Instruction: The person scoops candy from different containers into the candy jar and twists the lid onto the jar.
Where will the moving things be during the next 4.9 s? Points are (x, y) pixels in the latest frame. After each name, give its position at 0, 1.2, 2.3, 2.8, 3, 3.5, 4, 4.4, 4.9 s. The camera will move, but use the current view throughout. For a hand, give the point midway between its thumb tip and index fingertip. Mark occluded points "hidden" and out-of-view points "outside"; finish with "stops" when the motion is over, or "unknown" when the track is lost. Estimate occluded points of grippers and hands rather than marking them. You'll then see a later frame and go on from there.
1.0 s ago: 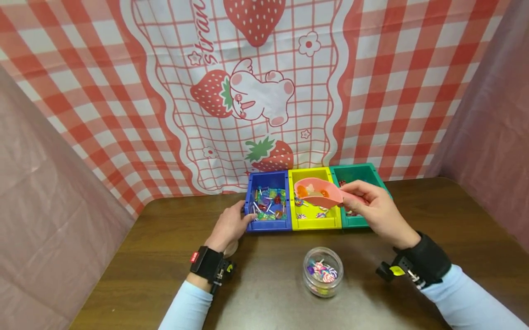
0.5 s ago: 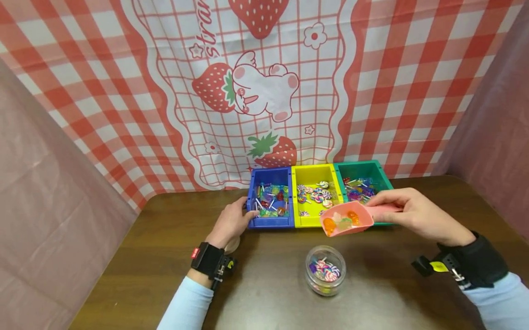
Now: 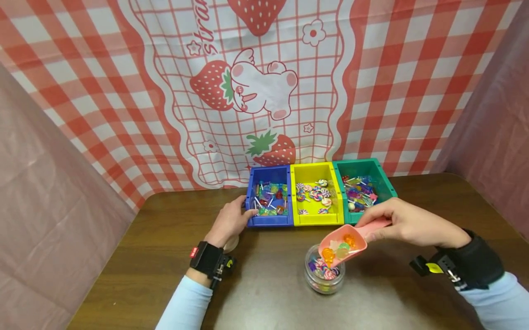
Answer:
pink plastic scoop: (344, 244) (340, 253) (339, 250) (338, 243) (325, 221) (281, 182) (277, 198) (273, 194) (271, 189)
right hand: (367, 233) (359, 244) (359, 244) (358, 236) (347, 217) (290, 182) (282, 192) (283, 190) (280, 188)

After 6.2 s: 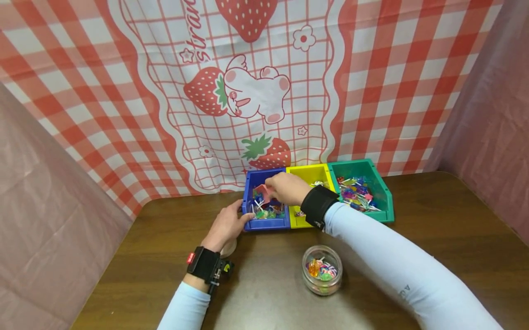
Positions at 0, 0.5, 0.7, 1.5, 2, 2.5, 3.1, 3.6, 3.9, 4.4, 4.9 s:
pink plastic scoop: (264, 192) (263, 188) (264, 189) (263, 193) (263, 201) (263, 198) (266, 191) (262, 195) (264, 195) (269, 192) (273, 181)
right hand: (273, 193) (272, 188) (273, 187) (274, 190) (273, 197) (278, 194) (282, 190) (276, 193) (280, 193) (286, 189) (295, 181)

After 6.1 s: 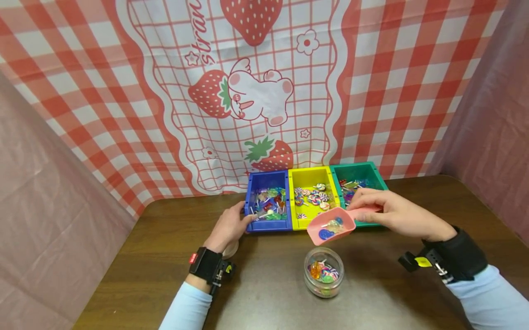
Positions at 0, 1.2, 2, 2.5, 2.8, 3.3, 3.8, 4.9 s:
pink plastic scoop: (332, 225) (340, 253) (324, 218) (284, 189) (276, 194) (276, 205) (268, 201) (268, 199)
right hand: (356, 215) (359, 240) (345, 210) (294, 187) (281, 192) stops

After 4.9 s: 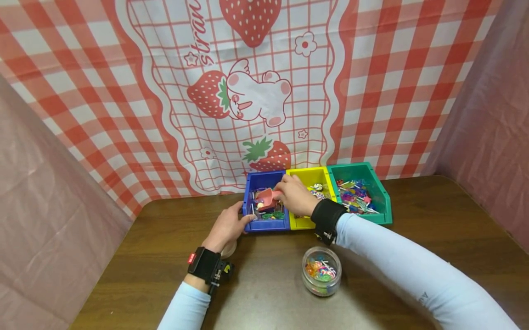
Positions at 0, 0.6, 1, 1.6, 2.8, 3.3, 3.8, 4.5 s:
pink plastic scoop: (266, 199) (267, 193) (264, 199) (266, 199) (269, 196) (271, 192) (288, 201) (334, 246)
right hand: (279, 194) (284, 191) (277, 194) (284, 194) (288, 192) (293, 190) (312, 199) (359, 238)

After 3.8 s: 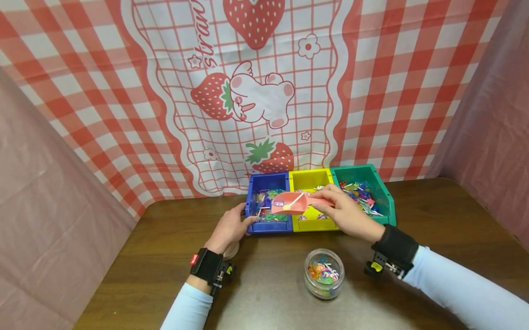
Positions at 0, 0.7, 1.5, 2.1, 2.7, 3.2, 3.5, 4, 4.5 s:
pink plastic scoop: (291, 203) (337, 248) (346, 255) (373, 203) (376, 207) (366, 201) (364, 199) (365, 196) (370, 192)
right hand: (315, 201) (362, 241) (368, 249) (391, 202) (387, 200) (378, 203) (375, 203) (384, 201) (389, 196)

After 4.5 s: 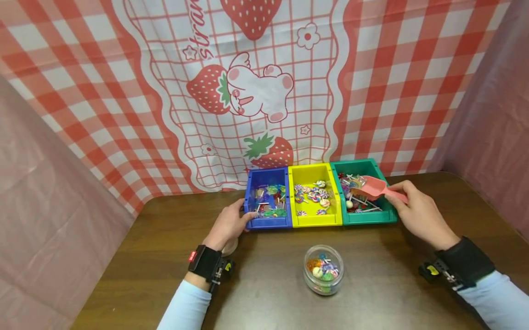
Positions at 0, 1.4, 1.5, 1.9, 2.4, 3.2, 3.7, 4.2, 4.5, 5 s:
pink plastic scoop: (371, 188) (337, 224) (334, 234) (331, 258) (337, 257) (342, 254) (340, 254) (343, 252) (343, 242) (336, 257)
right hand: (390, 191) (368, 222) (363, 230) (357, 246) (361, 246) (365, 247) (362, 246) (365, 246) (368, 240) (357, 255)

